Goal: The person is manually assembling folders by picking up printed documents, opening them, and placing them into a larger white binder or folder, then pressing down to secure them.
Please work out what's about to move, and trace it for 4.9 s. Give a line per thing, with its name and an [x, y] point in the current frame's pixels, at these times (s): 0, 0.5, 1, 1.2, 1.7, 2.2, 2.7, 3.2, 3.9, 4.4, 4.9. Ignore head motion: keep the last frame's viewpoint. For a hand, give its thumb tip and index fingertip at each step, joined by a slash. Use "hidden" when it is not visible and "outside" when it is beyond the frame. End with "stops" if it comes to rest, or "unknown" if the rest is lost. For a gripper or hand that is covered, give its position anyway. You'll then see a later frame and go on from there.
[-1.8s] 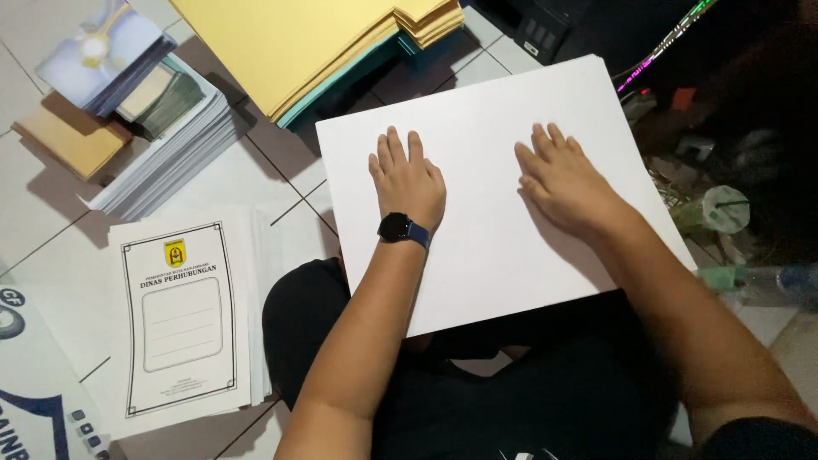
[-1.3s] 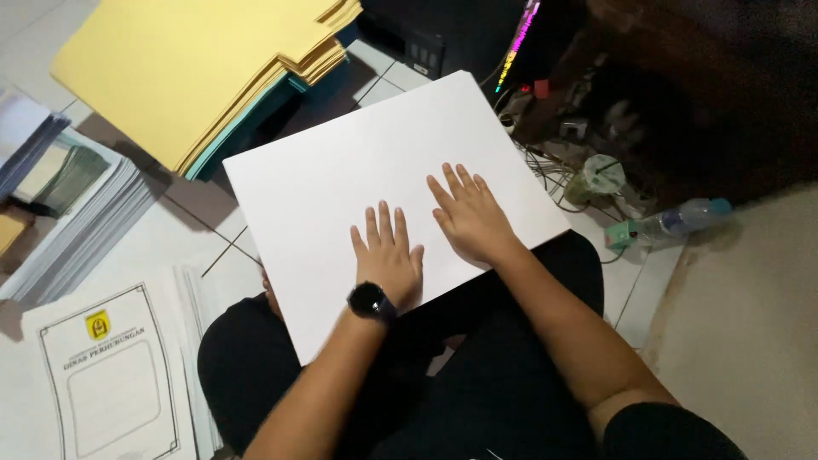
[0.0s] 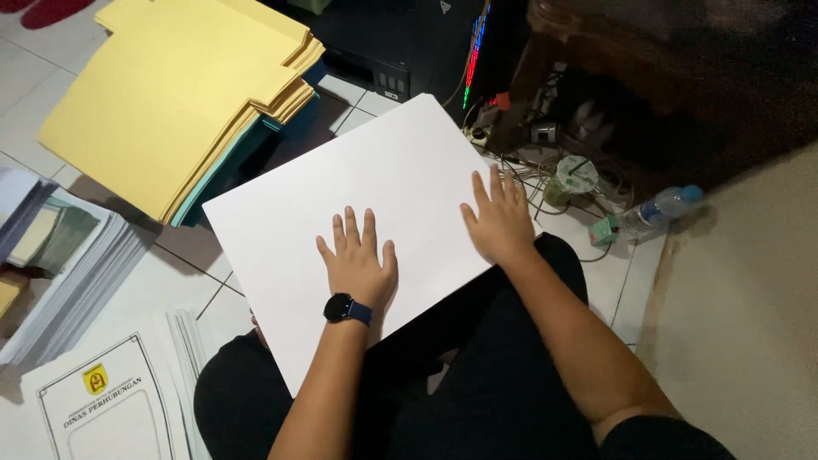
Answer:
left hand: [391, 242]/[369, 212] [386, 244]/[365, 214] [374, 246]/[356, 216] [370, 244]/[352, 215] [389, 239]/[374, 212] [352, 168]/[341, 147] [345, 170]/[331, 149] [373, 267]/[363, 238] [362, 273]/[353, 241] [382, 274]/[366, 241] [394, 218]/[380, 188]
right hand: [460, 209]/[471, 178] [424, 156]/[436, 127] [337, 178]/[317, 158] [346, 181]/[330, 159] [428, 222]/[428, 195] [429, 219]/[429, 193] [427, 220]/[428, 192] [408, 274]/[399, 236] [320, 185]/[326, 152] [439, 191]/[457, 161] [438, 200]/[449, 175]

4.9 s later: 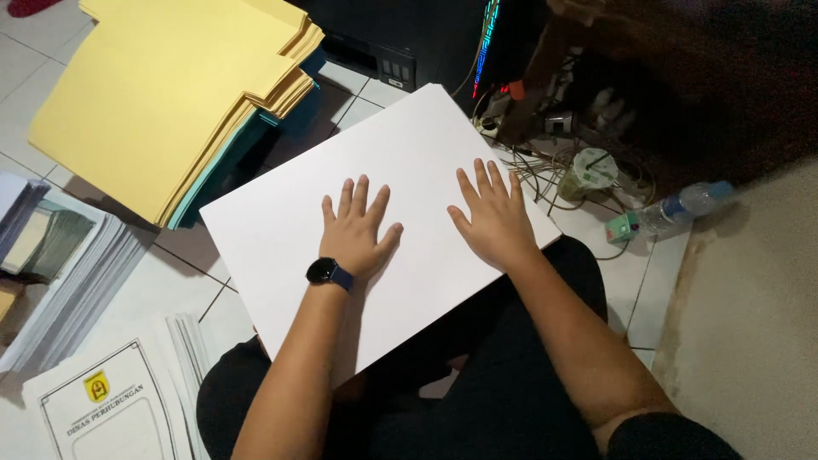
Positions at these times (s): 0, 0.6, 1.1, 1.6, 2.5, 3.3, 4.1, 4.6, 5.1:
white printed Dinas Perhubungan folder: [107, 415] [107, 415] [107, 415] [107, 415] [124, 439] [377, 155] [440, 180] stops
left hand: [401, 223]/[385, 189] [369, 179]/[339, 156] [373, 363]/[349, 325] outside outside [278, 323]/[296, 307] [415, 267]/[380, 215] [415, 272]/[385, 221] [417, 274]/[386, 223]
right hand: [448, 204]/[460, 175] [448, 201]/[459, 169] [375, 291]/[392, 238] outside outside [467, 212]/[471, 158] [527, 202]/[518, 161] [526, 205]/[512, 165] [527, 205]/[522, 164]

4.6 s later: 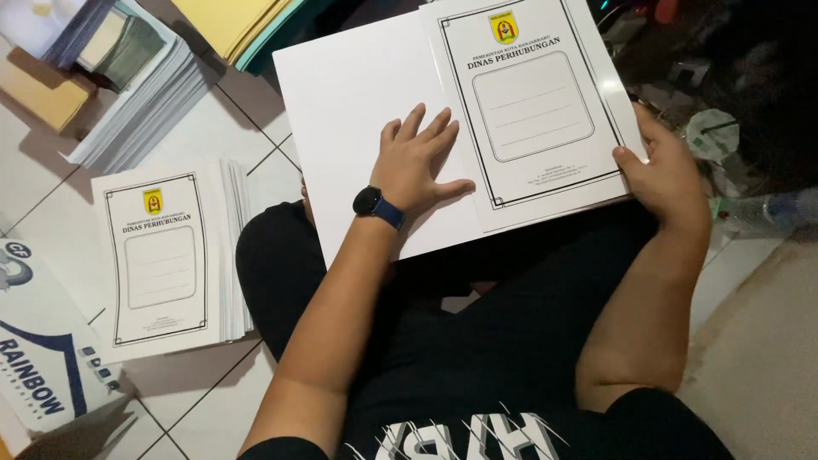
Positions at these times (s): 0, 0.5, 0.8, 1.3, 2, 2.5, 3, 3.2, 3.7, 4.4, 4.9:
white printed Dinas Perhubungan folder: [530, 102] [532, 105] [530, 105] [530, 105] [526, 105] [532, 102] [512, 99] [465, 131] [464, 125] [470, 126] [466, 120]
left hand: [473, 189]/[459, 125] [474, 191]/[459, 127] [473, 188]/[458, 127] [471, 189]/[457, 130] [472, 188]/[458, 131] [471, 189]/[456, 131] [464, 179]/[453, 137] [379, 141]/[381, 110] [439, 126]/[443, 91] [410, 120]/[415, 85] [399, 125]/[403, 83]
right hand: [623, 151]/[626, 101] [624, 152]/[637, 102] [622, 151]/[634, 103] [621, 151]/[634, 104] [611, 139]/[626, 119] [650, 121]/[639, 105] [602, 111]/[552, 92] [477, 171]/[470, 138] [437, 199]/[449, 158] [413, 53]/[422, 20] [442, 178]/[455, 136]

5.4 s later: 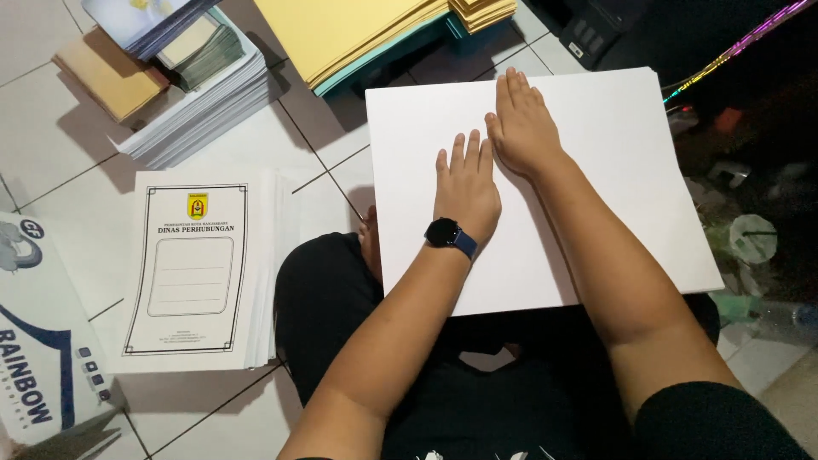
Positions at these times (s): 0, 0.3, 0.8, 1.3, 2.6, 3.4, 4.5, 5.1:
white printed Dinas Perhubungan folder: [530, 189] [518, 187] [482, 180] [464, 191] [523, 190] [483, 180] [521, 179] [534, 180]
left hand: [482, 179]/[487, 141] [484, 179]/[488, 144] [533, 213]/[515, 169] [514, 133]/[510, 99] [484, 202]/[490, 163] [543, 214]/[543, 171] [491, 293]/[519, 254] [512, 319]/[521, 251]
right hand: [490, 115]/[501, 78] [499, 188]/[511, 150] [636, 227]/[679, 203] [645, 227]/[689, 202] [496, 125]/[506, 91] [649, 199]/[669, 173] [527, 222]/[532, 182] [508, 130]/[512, 95]

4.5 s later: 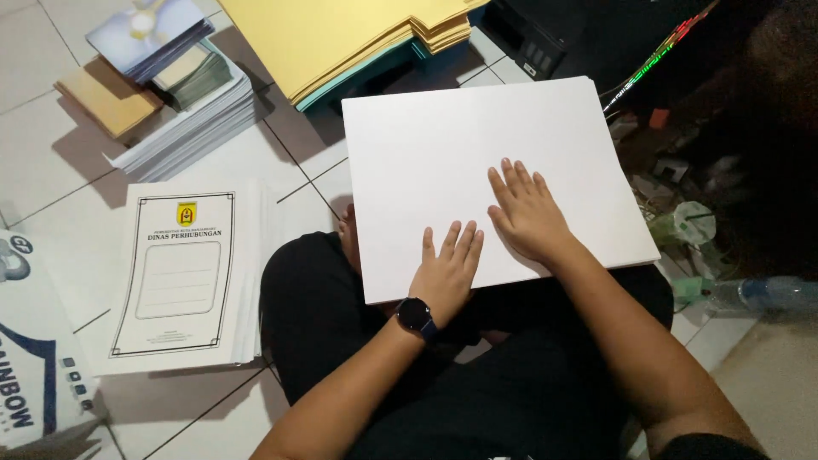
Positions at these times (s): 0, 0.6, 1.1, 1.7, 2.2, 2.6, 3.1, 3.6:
white printed Dinas Perhubungan folder: [492, 185] [505, 187] [502, 184] [507, 177] stops
white printed Dinas Perhubungan folder: [176, 273] [176, 273] [176, 273] [176, 273] [176, 273] [180, 272] [106, 231] [588, 129]
left hand: [462, 275]/[484, 236] [484, 300]/[485, 233] [409, 216]/[379, 192] [321, 215]/[309, 199] [176, 296]/[135, 302] [146, 305]/[102, 322] [36, 348]/[30, 353] [473, 188]/[480, 188]
right hand: [488, 207]/[492, 174] [468, 130]/[469, 101] [619, 167]/[621, 160] [527, 185]/[557, 149] [240, 367]/[222, 329] [246, 374]/[221, 332] [243, 307]/[252, 248] [654, 198]/[677, 153]

